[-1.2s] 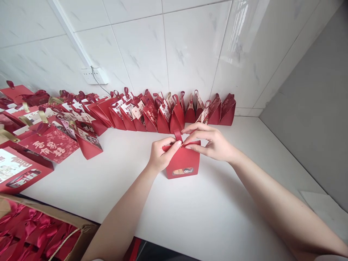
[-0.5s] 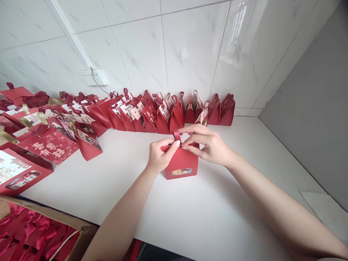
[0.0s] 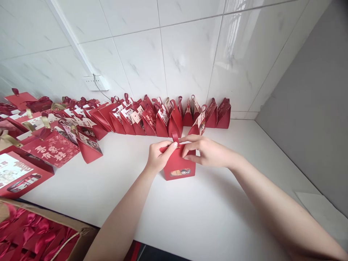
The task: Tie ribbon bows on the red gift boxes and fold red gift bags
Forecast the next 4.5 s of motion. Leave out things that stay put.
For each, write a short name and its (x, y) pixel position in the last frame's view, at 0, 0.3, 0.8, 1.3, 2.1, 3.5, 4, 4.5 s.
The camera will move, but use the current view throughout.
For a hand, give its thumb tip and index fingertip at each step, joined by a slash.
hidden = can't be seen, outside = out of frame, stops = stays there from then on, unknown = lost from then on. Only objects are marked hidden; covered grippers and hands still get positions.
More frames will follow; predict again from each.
red gift box with ribbon loop: (180, 162) (180, 162) (180, 149) (171, 135) (155, 133) (189, 146) (186, 145) (181, 143)
left hand: (176, 143)/(177, 151) (179, 150)/(178, 148) (174, 147)/(172, 135) (161, 139)/(167, 137) (160, 141)/(171, 136) (184, 159)/(171, 135) (176, 149)/(177, 142) (166, 147)/(170, 147)
right hand: (188, 156)/(186, 158) (183, 146)/(184, 147) (186, 141)/(184, 136) (192, 144)/(188, 135) (188, 150)/(188, 151) (198, 140)/(192, 135) (196, 142)/(196, 139) (190, 144)/(192, 146)

